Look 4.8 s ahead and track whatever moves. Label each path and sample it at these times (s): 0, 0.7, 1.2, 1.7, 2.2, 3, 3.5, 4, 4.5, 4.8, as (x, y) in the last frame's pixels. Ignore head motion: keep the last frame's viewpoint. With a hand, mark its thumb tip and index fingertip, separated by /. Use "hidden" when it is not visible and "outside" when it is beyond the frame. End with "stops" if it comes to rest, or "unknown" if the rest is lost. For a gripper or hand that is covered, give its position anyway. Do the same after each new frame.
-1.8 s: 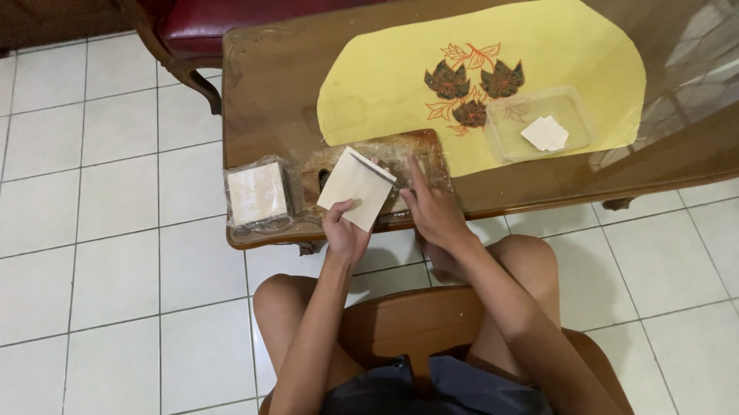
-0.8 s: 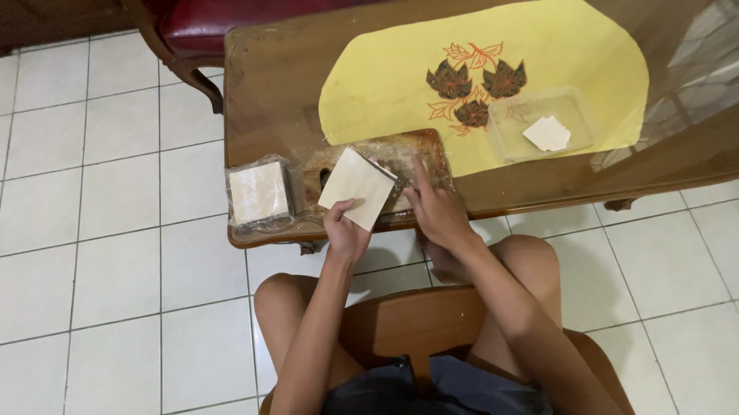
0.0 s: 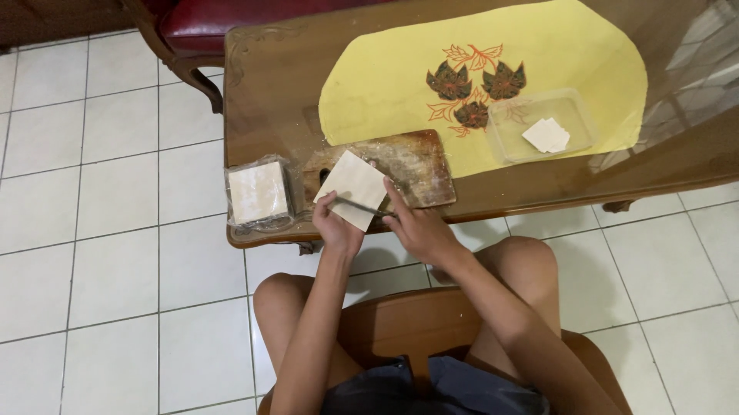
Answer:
black-handled kitchen knife: (374, 211) (382, 192) (380, 193) (385, 190) (375, 205) (389, 188) (375, 201) (390, 183) (386, 192) (386, 191)
left hand: (337, 189)/(346, 172) (345, 195)/(354, 177) (345, 197)/(355, 180) (345, 194)/(356, 178) (346, 192)/(357, 171) (345, 194)/(360, 175) stops
right hand: (384, 220)/(384, 180) (385, 196)/(390, 161) (380, 194)/(386, 155) (386, 193)/(393, 157) (383, 212)/(386, 173) (386, 192)/(396, 148) (375, 206)/(379, 166) (388, 186)/(396, 148) (389, 197)/(394, 161) (389, 196)/(395, 158)

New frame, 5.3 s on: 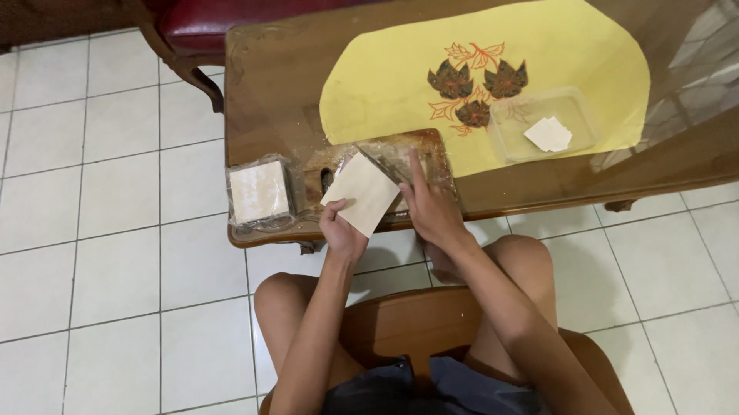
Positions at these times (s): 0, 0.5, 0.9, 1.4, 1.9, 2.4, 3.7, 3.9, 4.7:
black-handled kitchen knife: (396, 182) (389, 190) (391, 188) (392, 192) (372, 212) (388, 190) (376, 209) (389, 184) (397, 180)
left hand: (342, 193)/(356, 173) (343, 195)/(356, 177) (342, 197)/(354, 177) (337, 188)/(350, 164) (339, 185)/(350, 158) (332, 190)/(344, 163) (332, 186)/(344, 158) (333, 190)/(342, 162) (331, 197)/(342, 174)
right hand: (399, 184)/(408, 141) (394, 198)/(399, 160) (396, 193)/(402, 158) (397, 196)/(403, 160) (383, 222)/(384, 184) (392, 197)/(399, 159) (389, 219)/(389, 179) (399, 198)/(406, 159) (404, 194)/(413, 151)

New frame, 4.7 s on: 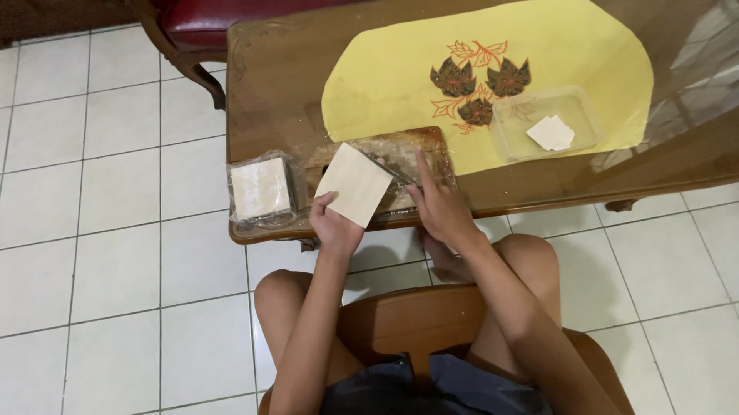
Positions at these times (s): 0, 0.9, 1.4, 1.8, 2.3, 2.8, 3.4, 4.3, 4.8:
square cream dough wrapper: (353, 184) (354, 185) (354, 184) (360, 183) (372, 186) (371, 188) (374, 185) (368, 184) (367, 186)
black-handled kitchen knife: (400, 178) (383, 202) (381, 197) (403, 171) (427, 159) (437, 160) (380, 206) (388, 185) (385, 193)
left hand: (333, 194)/(343, 171) (335, 189)/(344, 164) (334, 183)/(345, 158) (339, 188)/(351, 165) (348, 186)/(363, 169) (355, 190)/(368, 165) (347, 197)/(356, 167) stops
right hand: (407, 191)/(415, 148) (386, 208)/(393, 164) (390, 208)/(395, 165) (414, 180)/(427, 143) (397, 181)/(404, 170) (408, 173)/(433, 151) (390, 209)/(399, 181) (393, 192)/(405, 166) (388, 193)/(401, 165)

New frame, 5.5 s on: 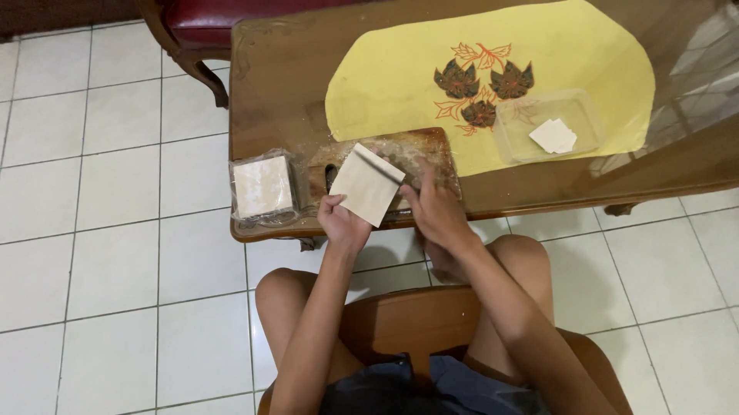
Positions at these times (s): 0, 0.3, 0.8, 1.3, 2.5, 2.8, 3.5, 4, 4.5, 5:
black-handled kitchen knife: (396, 181) (398, 178) (383, 204) (387, 197) (393, 186) (391, 189) (406, 178) (409, 173) (403, 182) (408, 176)
right hand: (399, 183)/(413, 159) (405, 182)/(420, 157) (395, 210)/(402, 177) (397, 204)/(404, 173) (396, 190)/(409, 160) (398, 195)/(408, 166) (415, 186)/(425, 156) (416, 184)/(428, 154) (412, 191)/(422, 160) (418, 183)/(429, 153)

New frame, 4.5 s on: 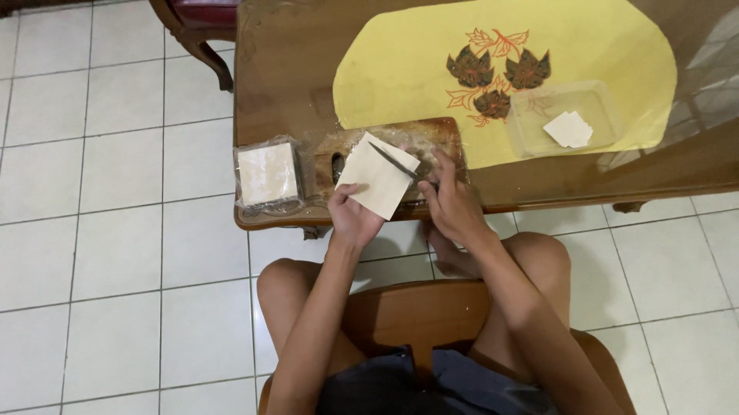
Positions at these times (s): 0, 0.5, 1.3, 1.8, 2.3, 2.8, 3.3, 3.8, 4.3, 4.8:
black-handled kitchen knife: (411, 174) (417, 167) (403, 179) (409, 172) (401, 182) (404, 183) (398, 186) (406, 176) (411, 171) (400, 187)
left hand: (358, 183)/(374, 158) (361, 177)/(378, 152) (357, 180)/(371, 159) (355, 175)/(370, 149) (352, 174)/(366, 150) (349, 175)/(359, 147) (353, 170)/(363, 139) (351, 177)/(358, 150) (352, 171)/(365, 138) (352, 175)/(364, 151)
right hand: (420, 183)/(432, 151) (427, 175)/(440, 144) (410, 187)/(422, 157) (416, 181)/(430, 152) (410, 186)/(420, 156) (412, 189)/(424, 160) (407, 192)/(418, 161) (417, 183)/(427, 157) (421, 182)/(435, 151) (408, 194)/(420, 165)

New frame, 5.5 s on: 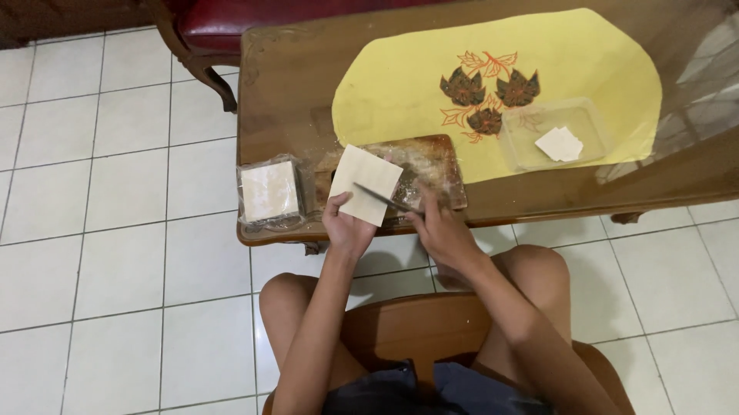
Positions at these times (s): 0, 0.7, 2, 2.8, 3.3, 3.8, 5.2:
square cream dough wrapper: (365, 186) (369, 184) (371, 190) (390, 176) (381, 188) (379, 192) (373, 185)
black-handled kitchen knife: (395, 205) (394, 198) (388, 200) (446, 159) (397, 226) (412, 223) (402, 193)
left hand: (348, 190)/(359, 167) (354, 190)/(366, 166) (354, 190)/(369, 171) (349, 178)/(370, 161) (344, 186)/(372, 171) (322, 174)/(366, 152) (359, 194)/(369, 169)
right hand: (404, 212)/(414, 182) (405, 203)/(415, 176) (396, 204)/(409, 173) (417, 181)/(427, 182) (402, 213)/(400, 212) (407, 220)/(406, 214) (411, 205)/(423, 199)

